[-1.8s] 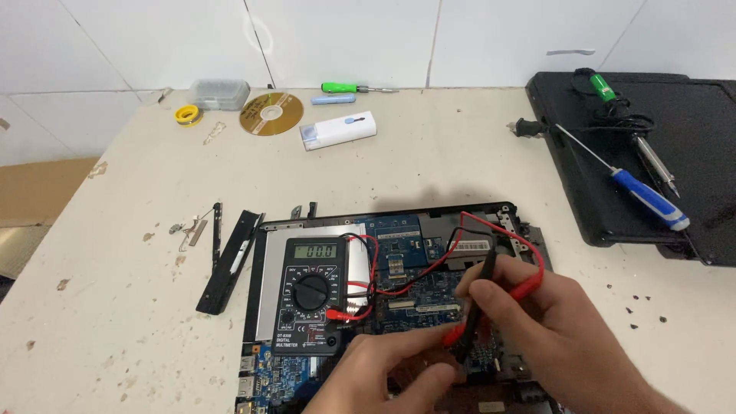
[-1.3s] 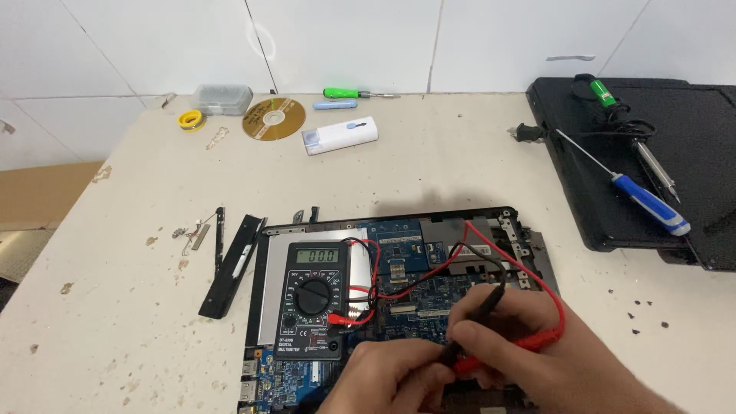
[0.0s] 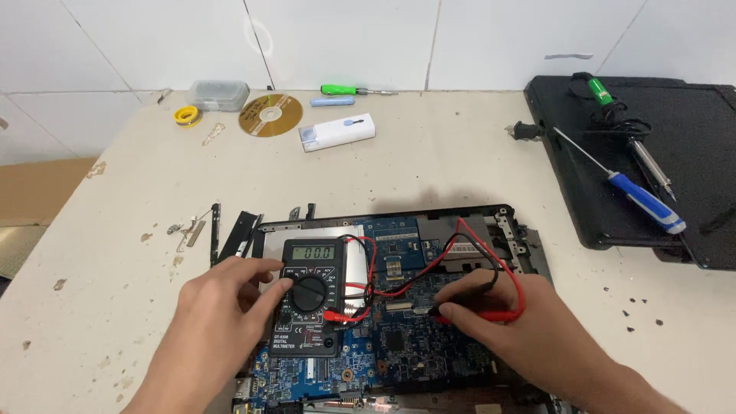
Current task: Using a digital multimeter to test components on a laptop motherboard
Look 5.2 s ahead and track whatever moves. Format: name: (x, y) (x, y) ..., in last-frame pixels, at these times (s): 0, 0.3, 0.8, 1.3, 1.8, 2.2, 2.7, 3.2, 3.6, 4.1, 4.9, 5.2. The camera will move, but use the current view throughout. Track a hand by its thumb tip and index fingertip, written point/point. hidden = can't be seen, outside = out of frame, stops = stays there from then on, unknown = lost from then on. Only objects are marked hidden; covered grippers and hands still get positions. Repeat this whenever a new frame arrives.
left hand: (286, 285)/(281, 269) (289, 290)/(287, 268) (288, 290)/(286, 269) (291, 291)/(288, 267) (288, 292)/(288, 268) (292, 291)/(292, 272) (307, 290)/(313, 274) (302, 296)/(310, 277) stops
right hand: (442, 311)/(437, 313) (448, 305)/(445, 309) (446, 304)/(444, 312) (444, 305)/(445, 312) (446, 296)/(450, 302) (444, 296)/(445, 304) (444, 297)/(445, 309) (441, 300)/(444, 311) (445, 295)/(447, 304) (443, 297)/(446, 306) (441, 303)/(441, 306) (440, 297)/(440, 305)

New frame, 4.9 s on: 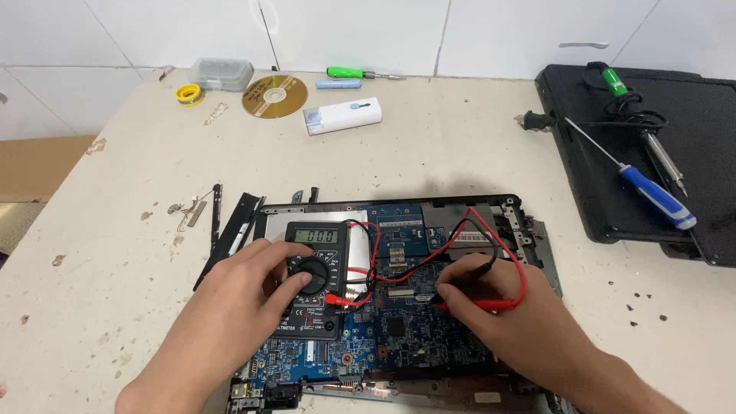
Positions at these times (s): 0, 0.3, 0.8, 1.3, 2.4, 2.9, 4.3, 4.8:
left hand: (306, 278)/(315, 259) (308, 277)/(316, 257) (306, 278)/(314, 258) (306, 278)/(312, 259) (274, 266)/(284, 250) (278, 266)/(287, 253) (287, 273)/(286, 287) (328, 270)/(298, 308)

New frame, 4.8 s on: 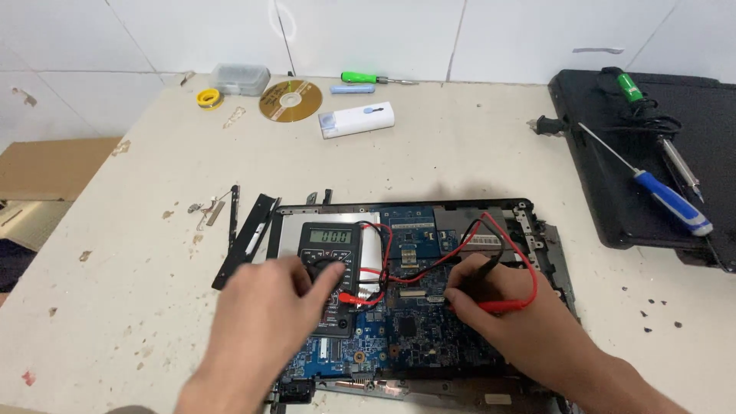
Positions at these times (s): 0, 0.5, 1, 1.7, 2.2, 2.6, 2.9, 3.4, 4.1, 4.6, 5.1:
left hand: (341, 272)/(311, 308) (345, 267)/(306, 307) (335, 268)/(307, 297) (343, 271)/(316, 293) (337, 272)/(316, 293) (337, 273)/(316, 296) (337, 280)/(326, 248) (316, 289)/(328, 266) (339, 285)/(316, 303) stops

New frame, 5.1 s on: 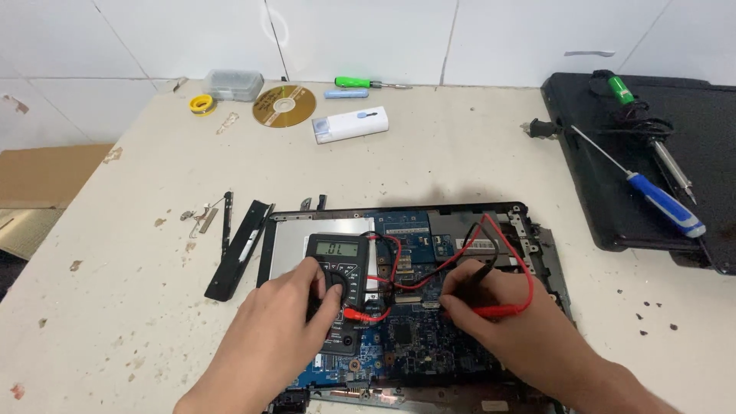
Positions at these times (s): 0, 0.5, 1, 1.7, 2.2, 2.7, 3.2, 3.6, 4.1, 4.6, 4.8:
black digital multimeter: (331, 290) (331, 291) (336, 288) (341, 279) (341, 282) (342, 284) (344, 284) (350, 282) (353, 285) (339, 283) (341, 286)
left hand: (337, 290)/(314, 307) (331, 300)/(323, 277) (343, 298)/(346, 289) (344, 287)/(341, 274) (346, 287)/(330, 273) (348, 291)/(339, 280) (348, 290)/(341, 280) (358, 289)/(346, 276) (360, 289)/(344, 286) (336, 278)/(332, 276) (341, 284)/(336, 280)

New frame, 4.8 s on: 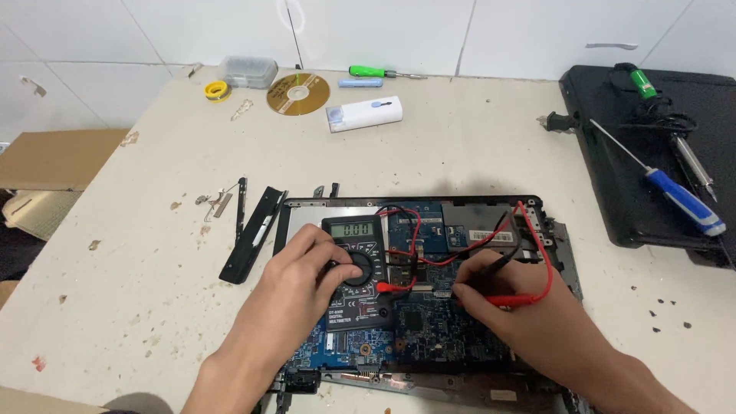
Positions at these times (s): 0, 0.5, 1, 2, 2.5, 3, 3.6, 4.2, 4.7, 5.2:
right hand: (458, 289)/(463, 299) (462, 291)/(466, 295) (460, 291)/(462, 295) (460, 291)/(467, 299) (460, 290)/(467, 297) (461, 286)/(462, 291) (457, 282)/(455, 292) (455, 285)/(450, 289) (458, 286)/(456, 289) (461, 285)/(457, 287)

